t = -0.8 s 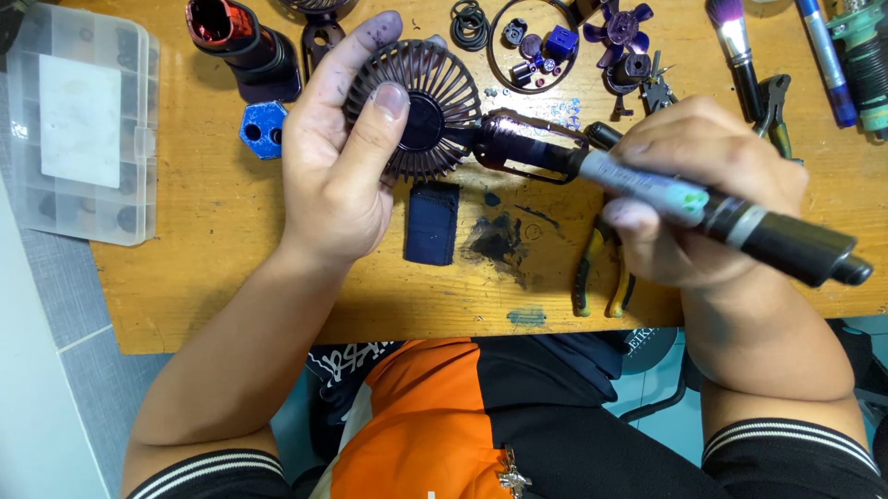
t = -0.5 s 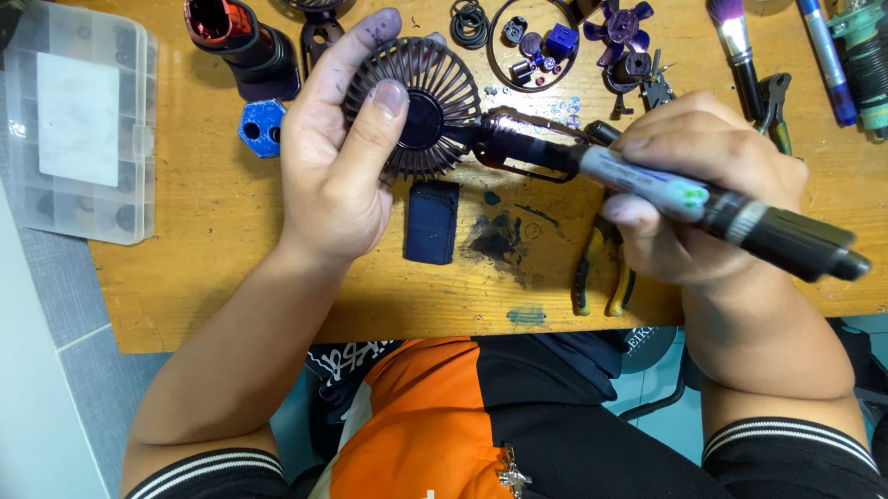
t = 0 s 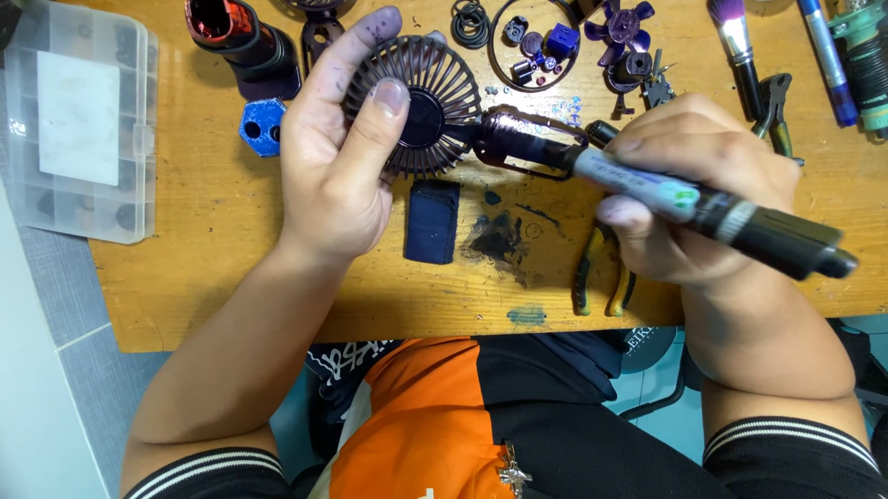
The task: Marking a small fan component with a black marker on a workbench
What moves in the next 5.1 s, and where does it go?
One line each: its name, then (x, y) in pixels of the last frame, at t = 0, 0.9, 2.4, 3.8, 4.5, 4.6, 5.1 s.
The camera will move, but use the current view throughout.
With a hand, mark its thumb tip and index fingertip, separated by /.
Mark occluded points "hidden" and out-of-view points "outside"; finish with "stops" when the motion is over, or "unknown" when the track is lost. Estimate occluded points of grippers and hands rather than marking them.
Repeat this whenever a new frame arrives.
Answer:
black marker with grey label: (698, 208) (688, 219) (690, 213) (697, 214) (674, 230) (664, 227) (665, 218)
right hand: (606, 204)/(626, 156) (592, 216)/(610, 176) (601, 208)/(617, 174) (605, 207)/(623, 154) (579, 222)/(605, 182) (573, 221)/(597, 174) (578, 217)/(594, 166)

